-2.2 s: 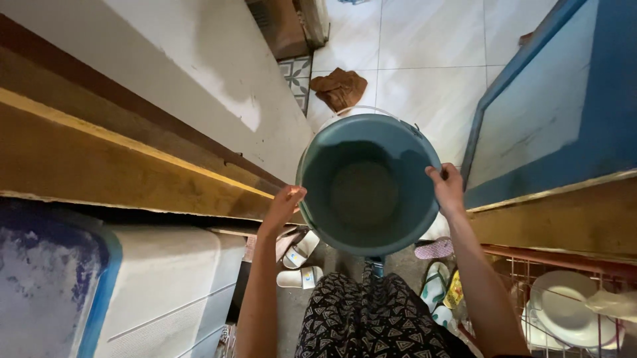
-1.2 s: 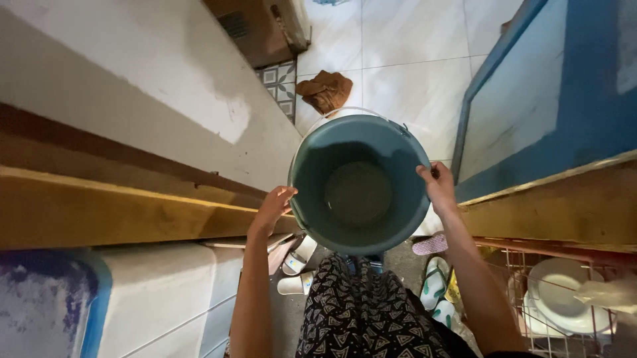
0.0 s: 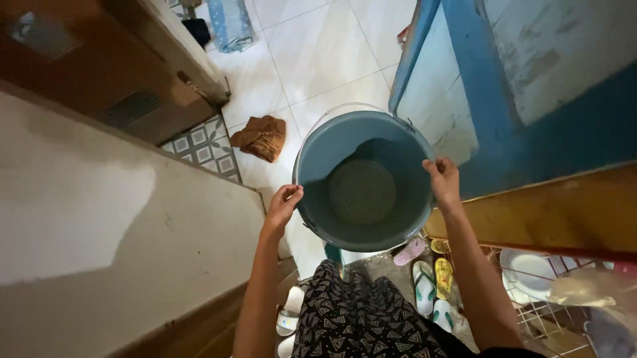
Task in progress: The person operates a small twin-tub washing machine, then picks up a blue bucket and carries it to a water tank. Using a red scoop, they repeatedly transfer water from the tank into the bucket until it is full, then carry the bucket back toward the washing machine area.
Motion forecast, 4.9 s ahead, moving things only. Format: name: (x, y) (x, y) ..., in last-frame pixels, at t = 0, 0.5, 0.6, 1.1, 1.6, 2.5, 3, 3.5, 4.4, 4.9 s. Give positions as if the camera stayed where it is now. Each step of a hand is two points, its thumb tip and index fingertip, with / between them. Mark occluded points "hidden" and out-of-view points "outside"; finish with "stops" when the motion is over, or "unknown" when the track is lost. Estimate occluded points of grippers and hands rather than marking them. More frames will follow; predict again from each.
blue plastic bucket: (364, 181) (348, 150) (343, 144) (321, 133) (306, 133) (314, 135) (318, 125) (310, 83) (323, 39) (322, 8)
left hand: (302, 189)/(299, 186) (288, 156)/(288, 156) (282, 150)/(282, 150) (259, 136)/(261, 138) (247, 139)/(250, 141) (256, 142)/(258, 146) (260, 139)/(262, 142) (251, 106)/(249, 113) (265, 52)/(267, 57) (262, 10)/(265, 17)
right hand: (425, 159)/(430, 167) (407, 126)/(413, 134) (398, 121)/(404, 130) (382, 113)/(388, 121) (362, 106)/(367, 114) (372, 105)/(375, 115) (371, 89)/(375, 98) (355, 48)/(361, 55) (372, 8)/(375, 17) outside

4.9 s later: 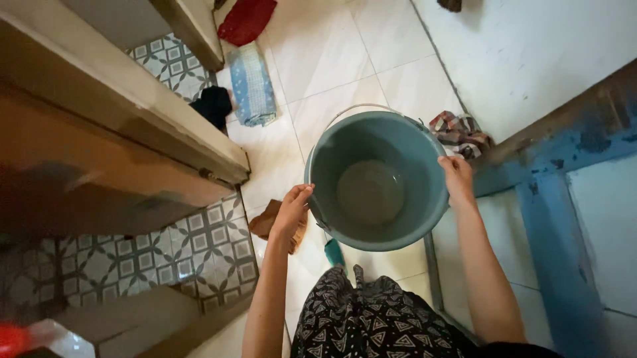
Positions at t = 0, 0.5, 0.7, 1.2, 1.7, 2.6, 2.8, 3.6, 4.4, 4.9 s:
blue plastic bucket: (376, 181) (341, 153) (322, 149) (268, 153) (227, 150) (226, 165) (225, 179) (243, 246) (281, 325) (284, 344)
left hand: (310, 187)/(311, 186) (275, 161)/(279, 161) (258, 163)/(261, 163) (212, 185)/(218, 187) (183, 198)/(189, 199) (214, 223)/(218, 226) (219, 237)/(224, 242) (260, 313)/(273, 311) outside outside
right hand: (440, 156)/(440, 163) (403, 126)/(406, 134) (378, 119)/(381, 124) (309, 106)/(312, 111) (250, 97)/(254, 100) (218, 112)/(227, 112) (211, 128)/(220, 126) (205, 208)/(208, 190) (223, 298)/(222, 280) (221, 330)/(219, 313)

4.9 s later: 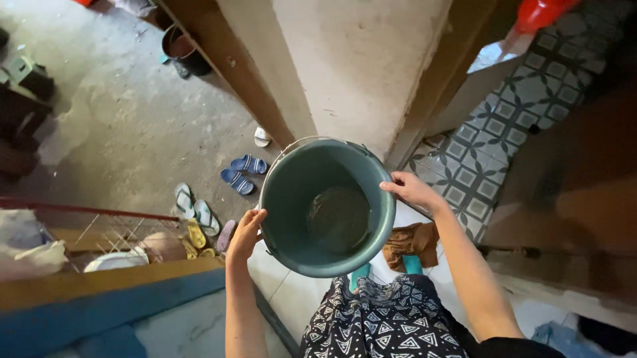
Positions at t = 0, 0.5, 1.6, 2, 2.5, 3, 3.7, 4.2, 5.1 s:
blue plastic bucket: (327, 208) (339, 204) (379, 227) (389, 228) (395, 233) (403, 242) (438, 232) (482, 196) (489, 136)
left hand: (265, 209)/(266, 214) (277, 213)/(277, 217) (317, 255)/(318, 258) (326, 255)/(326, 256) (330, 254)/(331, 256) (346, 263)/(338, 259) (379, 248)/(369, 244) (423, 214)/(409, 208) (440, 165)/(421, 157)
right hand: (378, 183)/(391, 190) (388, 171)/(404, 176) (417, 185)/(431, 183) (427, 186)/(444, 186) (437, 190)/(453, 194) (448, 207)/(463, 211) (483, 196)/(485, 195) (527, 160)/(531, 159) (526, 98)/(527, 101)

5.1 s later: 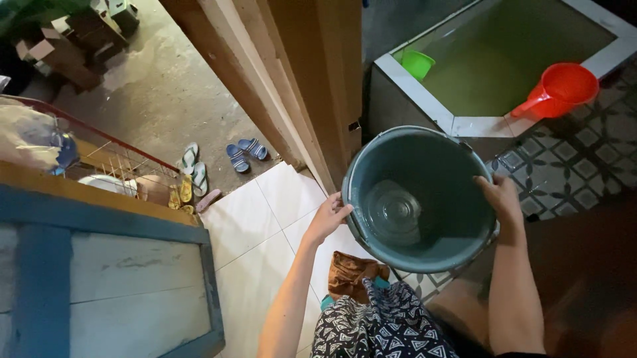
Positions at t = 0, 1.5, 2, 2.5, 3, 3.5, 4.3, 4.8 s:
blue plastic bucket: (419, 200) (428, 186) (435, 177) (440, 171) (436, 173) (432, 153) (429, 145) (428, 148)
left hand: (353, 206)/(348, 194) (366, 195)/(358, 188) (371, 187)/(364, 178) (372, 179)/(368, 164) (371, 180)/(367, 166) (372, 171)/(363, 159) (348, 155)/(362, 161) (350, 154)/(358, 161)
right hand: (473, 179)/(478, 183) (480, 164)/(480, 172) (489, 157)/(491, 164) (497, 157)/(504, 170) (492, 159)/(497, 169) (479, 130)/(488, 138) (471, 118)/(483, 128) (472, 120)/(480, 129)

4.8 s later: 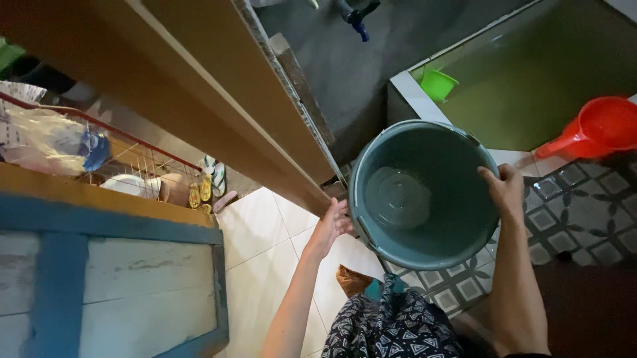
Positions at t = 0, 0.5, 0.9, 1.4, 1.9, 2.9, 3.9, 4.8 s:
blue plastic bucket: (425, 195) (427, 198) (435, 194) (438, 191) (438, 176) (402, 148) (388, 141) (385, 140)
red plastic scoop: (602, 127) (602, 127) (602, 127) (602, 127) (602, 127) (614, 125) (522, 119) (500, 107)
left hand: (334, 200)/(350, 201) (356, 214)/(352, 198) (367, 217)/(356, 189) (374, 209)/(365, 202) (384, 189)/(361, 187) (372, 176)/(368, 180) (364, 171)/(354, 176) (363, 169)/(352, 176)
right hand: (481, 167)/(489, 177) (485, 174)/(494, 185) (500, 174)/(505, 184) (500, 168)/(509, 179) (497, 139)/(497, 148) (564, 139)/(569, 150) (515, 156)/(516, 152) (511, 150)/(516, 143)

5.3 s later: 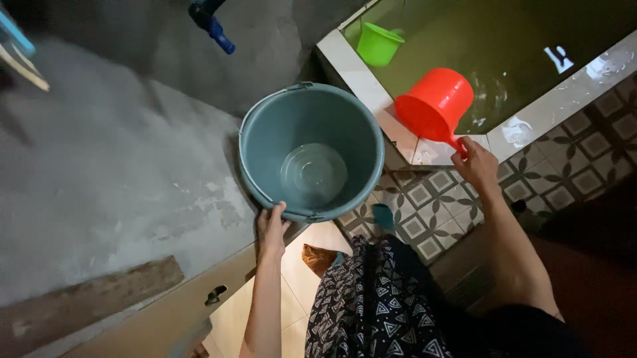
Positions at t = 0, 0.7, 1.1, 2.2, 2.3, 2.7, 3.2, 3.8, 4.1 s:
blue plastic bucket: (312, 152) (310, 153) (311, 154) (314, 156) (315, 157) (329, 138) (356, 102) (380, 94) (381, 95)
red plastic scoop: (435, 105) (426, 117) (440, 128) (483, 89) (483, 89) (483, 91) (489, 83) (486, 83) (474, 90)
left hand: (286, 201)/(279, 201) (286, 201)/(279, 200) (287, 200)/(279, 200) (288, 203)/(279, 201) (287, 204)/(279, 203) (285, 188)/(283, 191) (305, 159)/(300, 165) (333, 148)/(326, 148) (338, 148)/(324, 149)
right hand: (456, 153)/(457, 142) (450, 166)/(452, 156) (464, 176)/(468, 168) (470, 135)/(479, 123) (470, 134)/(478, 123) (469, 130)/(485, 112) (478, 125)/(485, 112) (479, 126)/(481, 110) (457, 121)/(457, 120)

